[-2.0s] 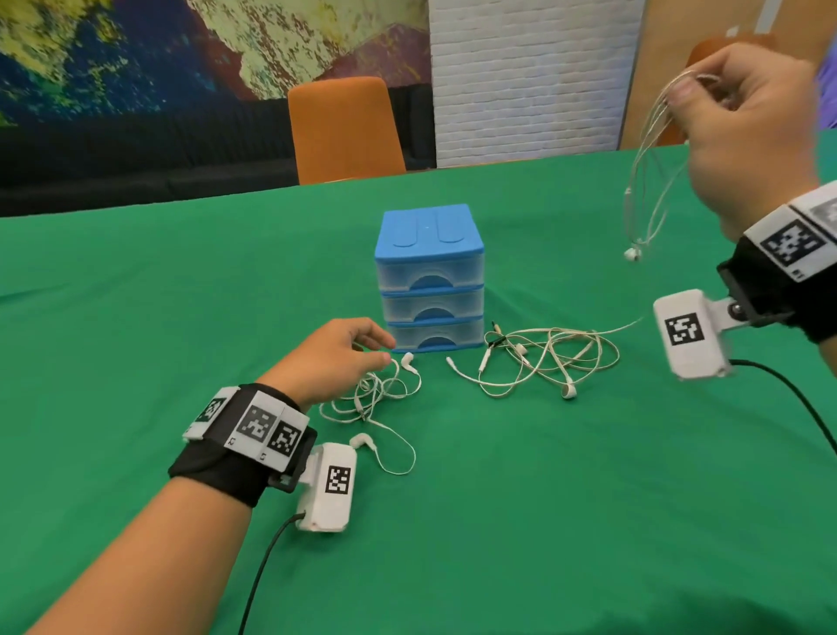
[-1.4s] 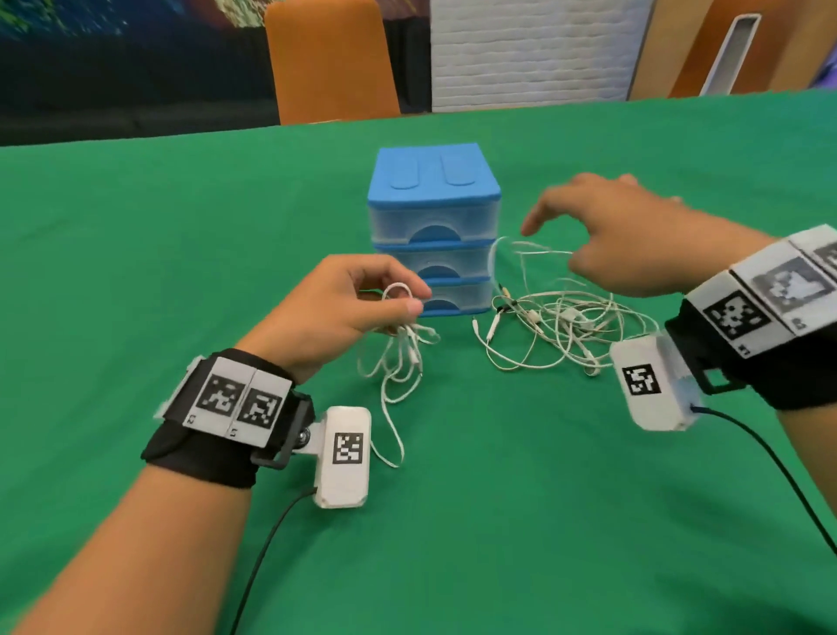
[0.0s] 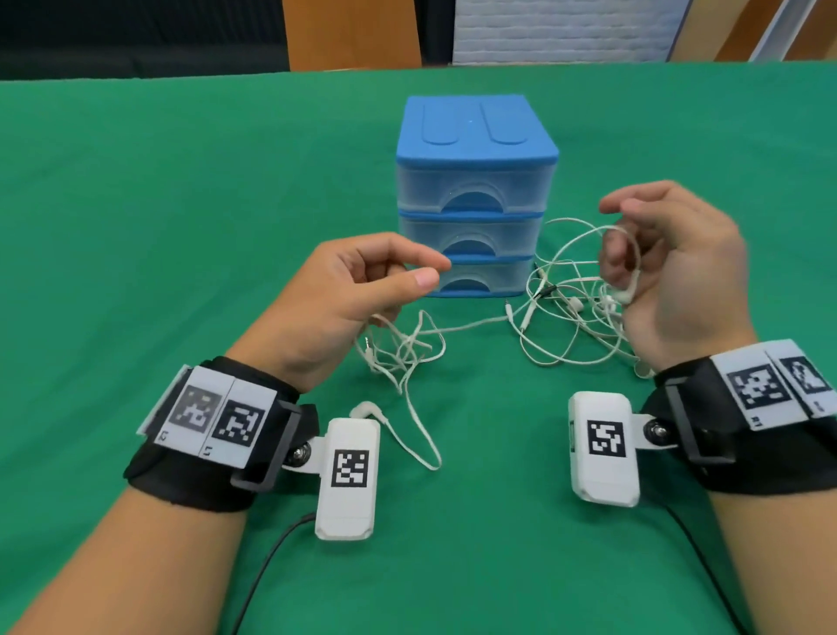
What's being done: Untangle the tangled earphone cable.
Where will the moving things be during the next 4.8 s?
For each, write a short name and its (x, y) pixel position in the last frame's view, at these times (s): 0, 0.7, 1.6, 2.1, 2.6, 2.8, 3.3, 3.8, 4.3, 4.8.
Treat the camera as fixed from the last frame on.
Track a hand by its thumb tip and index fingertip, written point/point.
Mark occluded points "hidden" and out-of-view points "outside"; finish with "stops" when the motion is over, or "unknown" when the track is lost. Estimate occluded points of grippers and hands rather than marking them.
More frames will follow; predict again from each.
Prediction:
white earphone cable: (403, 354) (416, 342) (543, 310) (483, 292) (484, 255) (465, 297) (442, 336) (436, 329) stops
left hand: (428, 279)/(439, 269) (447, 309)/(445, 274) (437, 293)/(447, 284) (450, 314)/(465, 299) (423, 244)/(429, 237) (431, 249)/(439, 251) (416, 236)/(428, 268) (428, 258)/(461, 269) (426, 261)/(441, 280) (433, 259)/(446, 281)
right hand: (624, 213)/(614, 208) (456, 339)/(447, 310) (658, 182)/(664, 199) (598, 180)/(595, 203) (619, 191)/(617, 204) (565, 228)/(558, 209) (542, 221)/(552, 250) (577, 213)/(599, 206) (556, 207)/(560, 236) (520, 236)/(509, 240)

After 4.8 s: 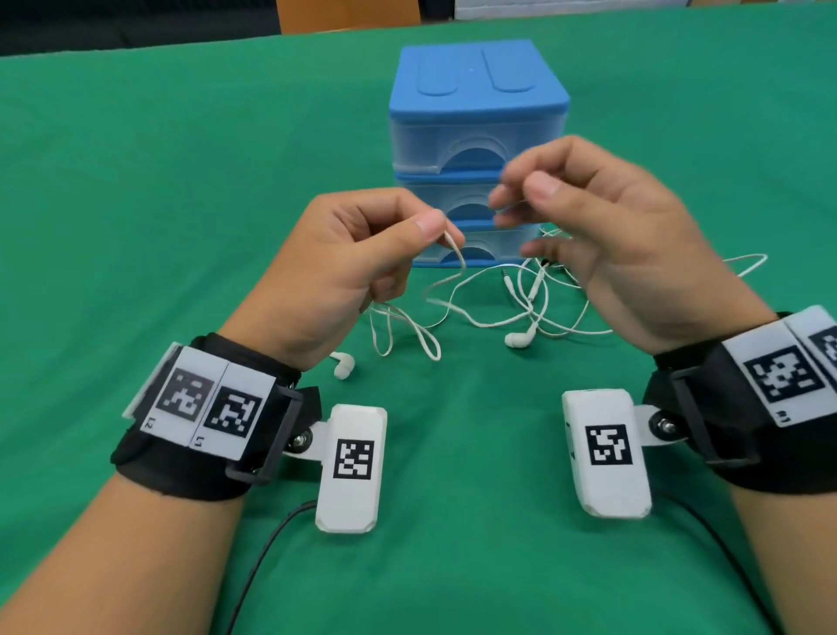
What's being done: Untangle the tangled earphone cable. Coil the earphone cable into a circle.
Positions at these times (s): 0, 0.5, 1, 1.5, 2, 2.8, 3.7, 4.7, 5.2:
white earphone cable: (432, 301) (457, 246) (470, 185) (457, 282) (432, 259) outside (566, 167) (527, 104) (458, 134)
left hand: (433, 223)/(448, 246) (418, 204)/(430, 222) (354, 160)/(366, 181) (457, 226)/(456, 237) (442, 212)/(443, 233) (553, 14)/(569, 129) outside (496, 42)/(570, 68) (475, 131)/(459, 8)
right hand: (528, 193)/(516, 198) (695, 95)/(677, 134) outside (537, 172)/(518, 153) (483, 188)/(478, 221) outside (579, 253)/(597, 285) (587, 140)/(622, 201) (564, 239)/(621, 313)

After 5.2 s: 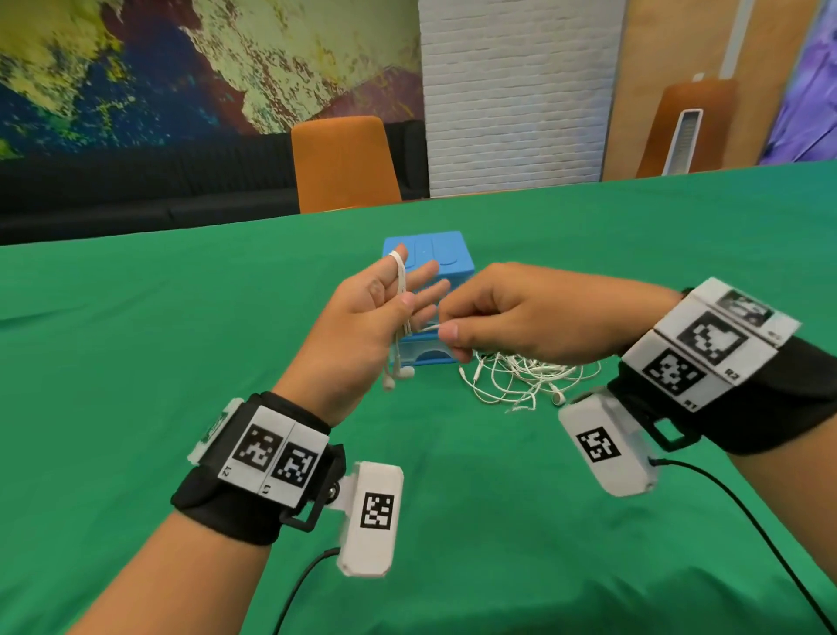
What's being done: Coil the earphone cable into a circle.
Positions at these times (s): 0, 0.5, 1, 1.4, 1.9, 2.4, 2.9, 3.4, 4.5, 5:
white earphone cable: (403, 299) (426, 274) (424, 281) (437, 278) (436, 272) (419, 266) (448, 310) (427, 324) (437, 317) (434, 323)
left hand: (411, 296)/(404, 249) (427, 264)/(462, 264) (432, 293)/(442, 259) (428, 253)/(469, 267) (437, 258)/(454, 276) (427, 222)/(460, 212) (451, 281)/(457, 342) (435, 278)/(441, 321) (427, 306)/(425, 290) (424, 299)/(432, 275)
right hand: (442, 334)/(468, 361) (469, 258)/(487, 286) (449, 312)/(475, 339) (471, 238)/(487, 271) (447, 274)/(464, 305) (456, 270)/(460, 300) (452, 308)/(457, 326) (460, 299)/(425, 296) (448, 306)/(441, 294) (448, 312)/(454, 318)

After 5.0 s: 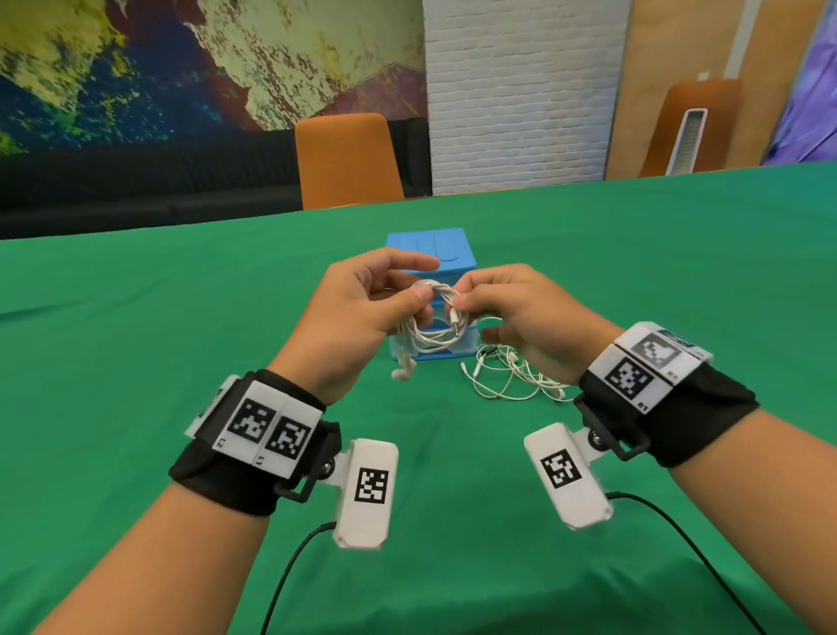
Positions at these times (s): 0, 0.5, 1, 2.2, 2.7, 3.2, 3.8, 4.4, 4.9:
white earphone cable: (435, 317) (429, 299) (426, 335) (436, 429) (428, 428) stops
white earphone cable: (517, 367) (517, 367) (517, 367) (505, 341) (527, 334) (528, 294) (504, 329) (476, 213) (485, 222)
left hand: (426, 294)/(434, 271) (430, 263)/(454, 241) (438, 323)/(451, 301) (432, 443)/(432, 441) (460, 356)/(462, 340) (507, 331)/(505, 361) (499, 225)/(490, 275) (439, 201)/(450, 223) (473, 216)/(472, 240)
right hand: (450, 307)/(456, 312) (439, 289)/(406, 289) (447, 360)/(444, 338) (509, 398)/(504, 394) (485, 268)/(488, 273) (607, 34)/(571, 49) (505, 269)/(460, 221) (612, 219)/(607, 218) (467, 210)/(466, 224)

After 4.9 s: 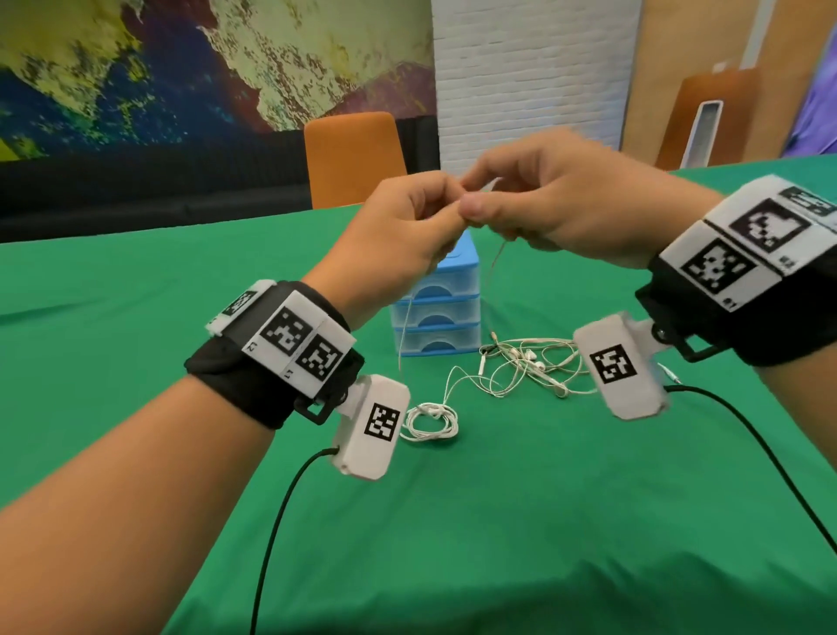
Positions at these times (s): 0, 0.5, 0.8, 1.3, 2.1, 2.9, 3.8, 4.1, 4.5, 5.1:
white earphone cable: (464, 216) (497, 208) (499, 184) (513, 221) (434, 277) (426, 287) (415, 273) (426, 274) (401, 287) (422, 278)
left hand: (469, 212)/(468, 235) (482, 192)/(490, 214) (455, 193)/(466, 206) (426, 224)/(424, 265) (389, 227)/(415, 215) (427, 251)/(456, 246) (408, 234)/(426, 210) (426, 259)/(446, 277) (398, 233)/(426, 244) (412, 249)/(452, 272)
right hand: (462, 206)/(463, 219) (571, 191)/(544, 147) (530, 159)/(523, 181) (593, 199)/(590, 211) (457, 311)/(463, 335) (466, 283)/(483, 314) (461, 305)/(466, 331) (444, 298)/(458, 326) (444, 308)/(459, 338) (477, 248)/(496, 272)

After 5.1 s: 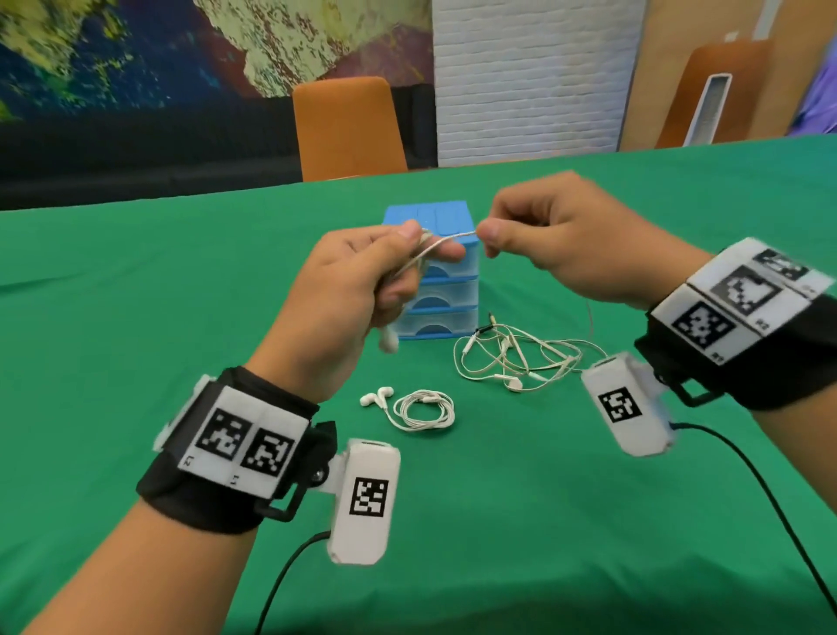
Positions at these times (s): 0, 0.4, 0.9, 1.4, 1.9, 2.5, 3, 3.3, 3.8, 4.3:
white earphone cable: (418, 259) (380, 255) (432, 254) (446, 264) (439, 291) (437, 291) (437, 284) (429, 287) (415, 319) (415, 425)
left hand: (407, 226)/(451, 252) (373, 213)/(398, 214) (423, 228)/(443, 268) (431, 241)/(431, 240) (421, 265)/(425, 261) (422, 270)/(425, 266) (414, 269)/(419, 264) (405, 269)/(406, 261) (403, 297)/(407, 281) (396, 446)/(407, 404)
right hand: (479, 226)/(499, 254) (416, 326)/(429, 350) (461, 233)/(449, 251) (449, 225)/(462, 256) (476, 270)/(474, 282) (445, 281)/(448, 253) (469, 277)/(453, 254) (451, 314)/(452, 263) (439, 348)/(429, 317) (438, 424)/(432, 414)

